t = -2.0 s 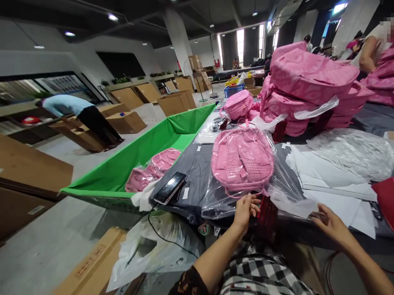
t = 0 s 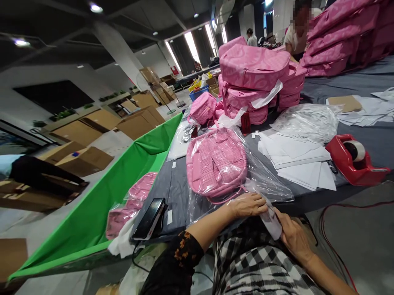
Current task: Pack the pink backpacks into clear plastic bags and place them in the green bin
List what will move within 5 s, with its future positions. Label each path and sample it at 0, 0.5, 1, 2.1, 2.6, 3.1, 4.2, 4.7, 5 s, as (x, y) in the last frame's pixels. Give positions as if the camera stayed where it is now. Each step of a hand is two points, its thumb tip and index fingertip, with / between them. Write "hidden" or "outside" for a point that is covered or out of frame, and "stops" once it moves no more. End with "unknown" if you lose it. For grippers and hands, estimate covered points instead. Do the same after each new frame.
pink backpack: (217, 164) (217, 164) (217, 164) (217, 164) (220, 161) (223, 159) stops
clear plastic bag: (223, 172) (223, 172) (223, 172) (229, 173) (228, 184) (231, 174) (239, 175) (233, 173) (231, 167)
white tissue paper sheet: (270, 218) (269, 217) (266, 204) hidden hidden hidden hidden hidden hidden
left hand: (264, 210)/(262, 214) (257, 207)/(265, 207) (252, 198)/(261, 196) (257, 149)/(256, 141) unknown
right hand: (285, 228)/(270, 212) (277, 191)/(270, 184) (277, 186)/(268, 172) (277, 175)/(275, 173) (285, 196)/(284, 190) (288, 202)/(294, 202) unknown

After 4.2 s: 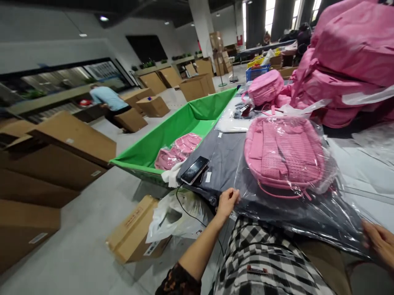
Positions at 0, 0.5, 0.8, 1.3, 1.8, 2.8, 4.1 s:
clear plastic bag: (288, 174) (287, 169) (286, 162) (287, 159) stops
left hand: (241, 187)/(237, 197) (229, 190)/(230, 184) (232, 183)/(231, 190) (249, 176)/(246, 167) (272, 185)/(270, 180) (281, 174)/(268, 171) (278, 172)/(269, 170)

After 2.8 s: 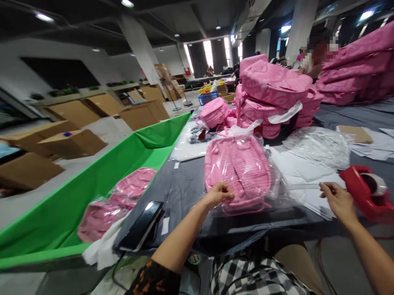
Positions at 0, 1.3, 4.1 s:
left hand: (238, 197)/(228, 197) (237, 194)/(229, 195) (219, 194)/(221, 195)
right hand: (318, 184)/(318, 187) (305, 205)/(311, 211) (316, 199)/(316, 211)

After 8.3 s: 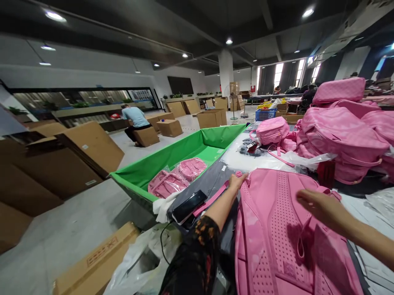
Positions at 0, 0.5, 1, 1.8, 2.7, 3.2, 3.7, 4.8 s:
pink backpack: (289, 234) (285, 226) (283, 218) (286, 235) (291, 239) (288, 239) (284, 230) (287, 246)

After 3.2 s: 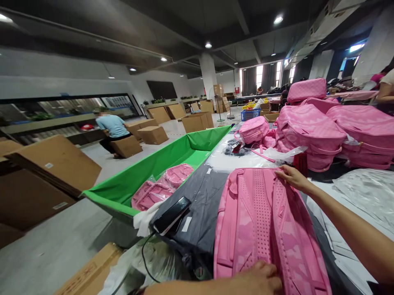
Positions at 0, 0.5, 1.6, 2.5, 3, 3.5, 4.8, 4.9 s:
pink backpack: (265, 229) (270, 228) (276, 252) (273, 233) (276, 229) (280, 230) (270, 239) (273, 237)
left hand: outside (254, 181)/(248, 169) (270, 200)/(265, 185) (269, 199)/(264, 187) (266, 200)/(262, 191) (267, 201)/(263, 185) (271, 222)/(271, 210) (268, 217)/(268, 207)
right hand: (272, 171)/(276, 174) (270, 179)/(269, 171) (268, 180)/(264, 174) (243, 178)/(238, 178) (238, 182)/(234, 180) unknown

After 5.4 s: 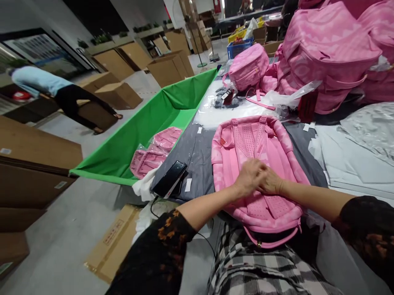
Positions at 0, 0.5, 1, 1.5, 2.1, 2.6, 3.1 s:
clear plastic bag: hidden hidden hidden (233, 117) (240, 109) (228, 125) (234, 151)
left hand: (263, 175)/(265, 175) (271, 176)/(266, 171) (266, 166)/(259, 154) (257, 168)/(261, 160) (262, 167)/(257, 154) (278, 144)/(273, 146) (260, 175)/(258, 172)
right hand: (249, 182)/(250, 182) (270, 157)/(266, 164) (255, 140)/(256, 142) (234, 118)/(236, 118) (251, 79)/(252, 89) (255, 132)/(266, 142) (270, 108)/(269, 124)

